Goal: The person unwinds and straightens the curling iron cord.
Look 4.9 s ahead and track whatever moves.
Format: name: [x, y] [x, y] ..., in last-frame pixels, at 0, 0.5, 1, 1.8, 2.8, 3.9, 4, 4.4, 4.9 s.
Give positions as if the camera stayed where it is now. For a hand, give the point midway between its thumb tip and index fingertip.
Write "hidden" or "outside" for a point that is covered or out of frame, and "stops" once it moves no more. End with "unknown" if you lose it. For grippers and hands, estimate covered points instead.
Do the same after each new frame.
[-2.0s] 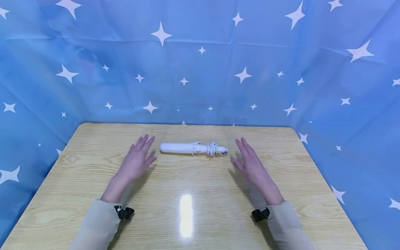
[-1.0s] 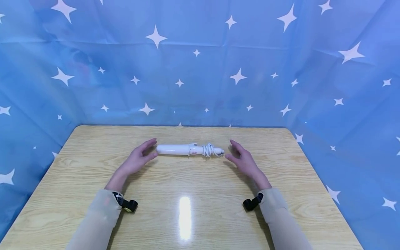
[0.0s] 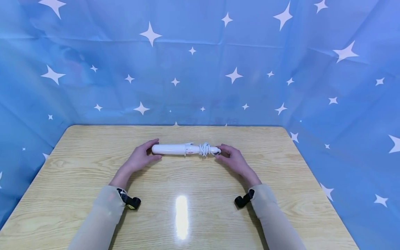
right hand: [221, 152] [221, 154] [221, 155] [223, 154] [232, 147] stops

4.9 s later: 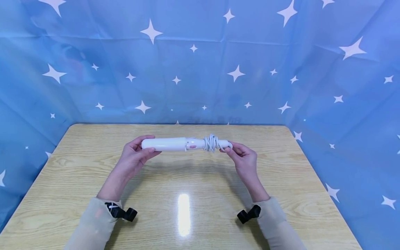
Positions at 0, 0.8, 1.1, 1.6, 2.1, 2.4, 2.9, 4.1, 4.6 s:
white curling iron with cord: [186, 144] [183, 143] [183, 144] [180, 142] [178, 140] [179, 141] [179, 142] [178, 143] [176, 146]
left hand: [160, 143] [156, 143] [155, 144] [153, 143] [150, 142] [151, 142] [151, 143] [149, 143] [149, 145]
right hand: [231, 145] [236, 141] [236, 143] [234, 155] [237, 161] [239, 161] [236, 162] [235, 147] [249, 144]

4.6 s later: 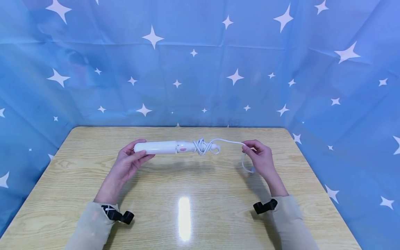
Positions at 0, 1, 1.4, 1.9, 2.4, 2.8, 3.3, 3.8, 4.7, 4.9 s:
right hand: [248, 146] [245, 146] [236, 145] [230, 152] [233, 155] [242, 153] [249, 150] [242, 153] [232, 157] [231, 161]

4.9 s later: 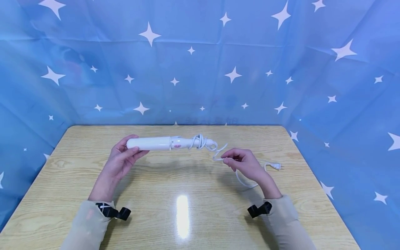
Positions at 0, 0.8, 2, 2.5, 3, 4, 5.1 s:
white curling iron with cord: [171, 143] [167, 141] [172, 144] [169, 144] [161, 141] stops
left hand: [142, 143] [138, 142] [142, 144] [140, 144] [132, 143] stops
right hand: [229, 159] [240, 158] [221, 147] [226, 152] [235, 150] [231, 158] [225, 156]

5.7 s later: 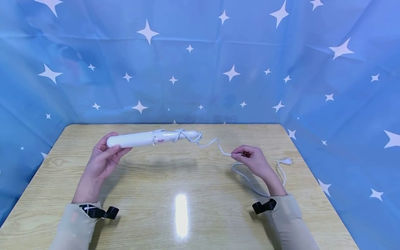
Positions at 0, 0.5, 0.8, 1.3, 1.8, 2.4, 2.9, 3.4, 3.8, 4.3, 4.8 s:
white curling iron with cord: [154, 138] [156, 138] [157, 138] [158, 139] [160, 140] [156, 139] [157, 140] [158, 140] [159, 143] [159, 143] [158, 146]
right hand: [237, 155] [235, 154] [230, 150] [218, 149] [217, 158] [236, 156] [234, 156] [224, 151] [213, 147] [211, 157] [219, 155]

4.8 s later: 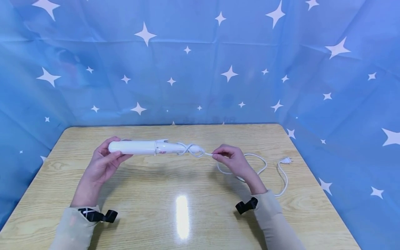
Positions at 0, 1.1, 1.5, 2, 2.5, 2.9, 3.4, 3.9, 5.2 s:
white curling iron with cord: [156, 147] [149, 144] [151, 144] [152, 144] [151, 144] [149, 145] [142, 147] [138, 143] [128, 145]
left hand: [125, 147] [117, 145] [119, 145] [120, 145] [120, 145] [118, 146] [111, 147] [106, 146] [95, 146]
right hand: [218, 156] [228, 160] [223, 157] [205, 151] [204, 159] [213, 158] [229, 149] [232, 151] [226, 153]

